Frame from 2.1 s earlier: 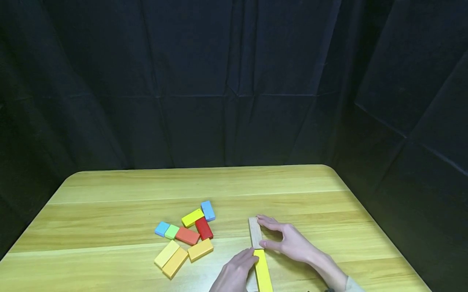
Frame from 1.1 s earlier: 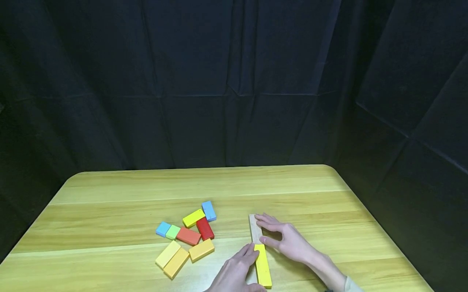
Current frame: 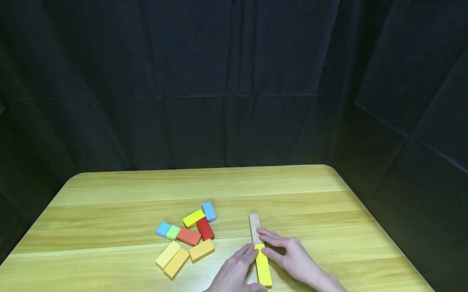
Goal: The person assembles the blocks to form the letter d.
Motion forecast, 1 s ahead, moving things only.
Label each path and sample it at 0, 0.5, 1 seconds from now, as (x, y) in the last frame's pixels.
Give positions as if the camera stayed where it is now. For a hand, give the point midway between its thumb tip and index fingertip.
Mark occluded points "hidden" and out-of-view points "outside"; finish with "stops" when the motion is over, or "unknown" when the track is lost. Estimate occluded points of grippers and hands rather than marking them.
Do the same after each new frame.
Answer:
left hand: (275, 262) (275, 261) (256, 244)

